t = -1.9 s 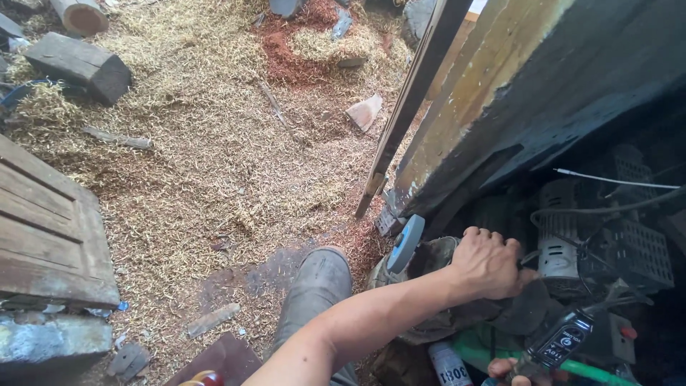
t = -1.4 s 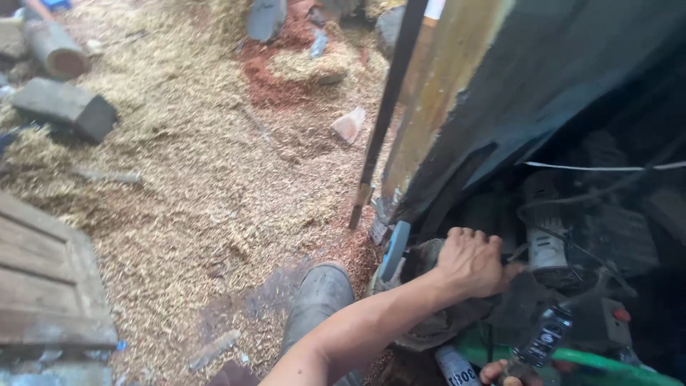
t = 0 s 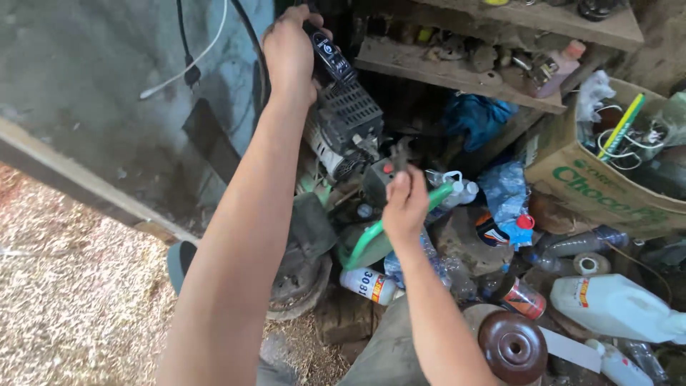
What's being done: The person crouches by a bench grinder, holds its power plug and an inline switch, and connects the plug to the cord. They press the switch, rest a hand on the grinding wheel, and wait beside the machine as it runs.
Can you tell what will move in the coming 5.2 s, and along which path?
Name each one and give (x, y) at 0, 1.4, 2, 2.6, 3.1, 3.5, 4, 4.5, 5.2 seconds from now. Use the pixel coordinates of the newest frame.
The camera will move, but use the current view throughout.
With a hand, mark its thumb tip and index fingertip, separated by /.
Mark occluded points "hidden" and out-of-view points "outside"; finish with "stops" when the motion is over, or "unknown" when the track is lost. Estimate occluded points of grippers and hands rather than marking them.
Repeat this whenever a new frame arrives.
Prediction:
black two-prong power plug: (400, 158) (391, 149) (387, 166) (378, 172) (378, 173) (377, 175) (375, 171) stops
left hand: (301, 4)/(316, 13) (304, 207)/(301, 202) (339, 326)/(322, 317) (332, 257)/(304, 223) (325, 259)/(305, 232) (323, 259)/(305, 234) (297, 225)/(267, 204) (289, 220)/(256, 208) (287, 219)/(253, 205)
right hand: (402, 171)/(394, 167) (390, 161)/(395, 155) (387, 175)/(389, 173) (377, 180)/(381, 182) stops

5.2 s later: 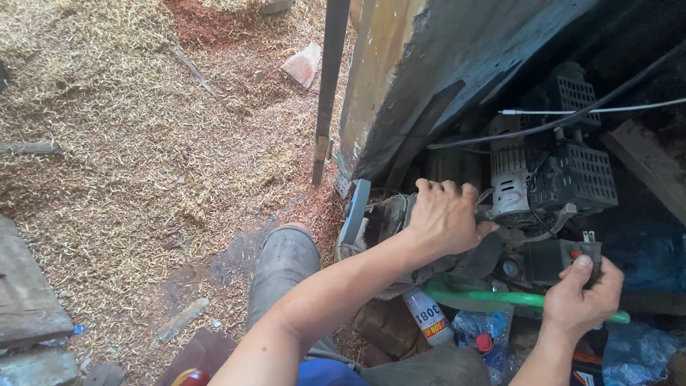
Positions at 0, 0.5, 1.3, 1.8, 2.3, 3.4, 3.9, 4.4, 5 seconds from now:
black two-prong power plug: (590, 250) (589, 248) (589, 235) (576, 240) (577, 248) stops
right hand: (582, 261)/(581, 265) (581, 268)/(582, 265) (578, 252)/(584, 249) (569, 252)/(575, 253) (570, 256)/(573, 258) stops

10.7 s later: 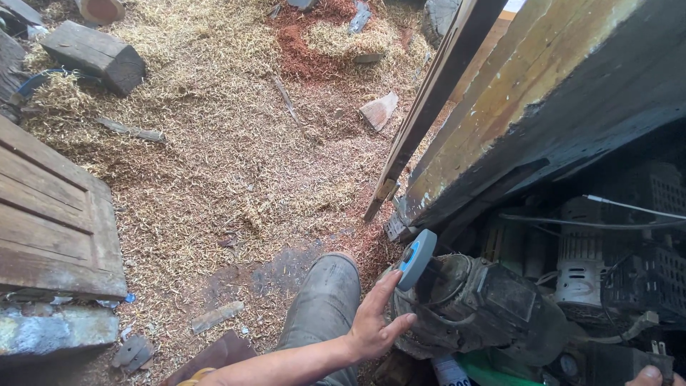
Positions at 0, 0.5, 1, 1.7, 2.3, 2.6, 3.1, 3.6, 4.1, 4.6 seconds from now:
black two-prong power plug: hidden hidden (666, 371) (671, 379) (672, 377) (670, 372) outside hidden hidden hidden
left hand: (411, 318)/(396, 271) (411, 317)/(396, 270) (408, 315)/(394, 270) (407, 313)/(395, 268) (407, 312)/(395, 266) (404, 310)/(394, 265) (351, 260)/(340, 241) (349, 263)/(341, 248) (341, 268)/(332, 253) (339, 273)/(330, 258)

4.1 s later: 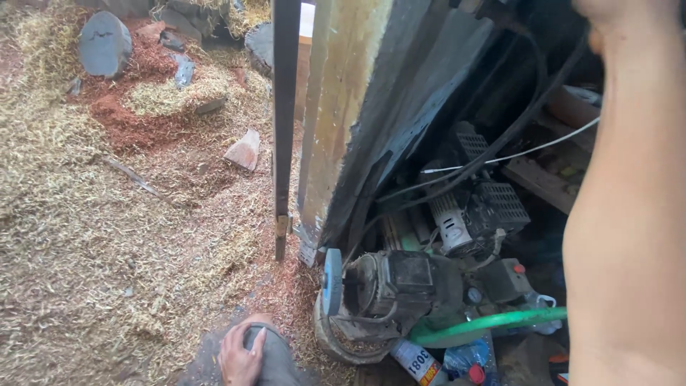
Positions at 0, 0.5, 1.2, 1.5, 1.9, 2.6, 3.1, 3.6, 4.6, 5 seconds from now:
left hand: (262, 332)/(247, 322) (261, 339)/(246, 329) (267, 341)/(250, 333) (268, 339)/(252, 332) (267, 339)/(252, 331) (269, 342)/(254, 334) (264, 334)/(249, 329) (261, 337)/(246, 331) (289, 358)/(281, 349) (290, 381)/(285, 365)
right hand: (518, 9)/(512, 26) (433, 189)/(435, 199) (392, 261)/(396, 270) (387, 260)/(395, 270) (388, 259)/(398, 270) (389, 262)/(390, 262) (382, 250)/(381, 249) (376, 251)/(377, 249) (383, 253)/(381, 247) (391, 249)/(389, 245)

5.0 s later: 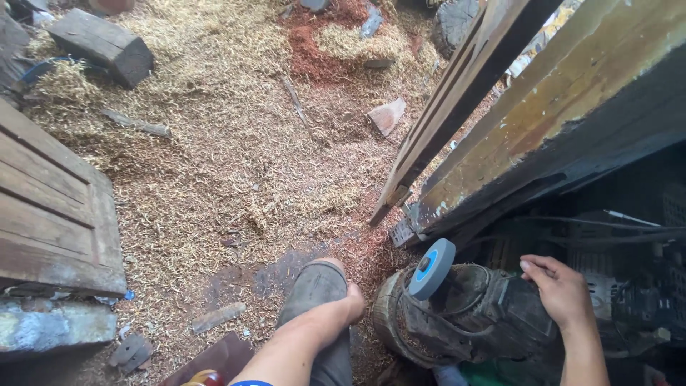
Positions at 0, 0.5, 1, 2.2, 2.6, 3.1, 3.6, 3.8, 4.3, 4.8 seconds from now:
left hand: (345, 317)/(346, 302) (348, 318)/(352, 301) (346, 321)/(347, 306) (353, 327)/(358, 312) (349, 317)/(353, 301) (348, 321)/(353, 304) (351, 322)/(356, 304) (351, 324)/(356, 306) stops

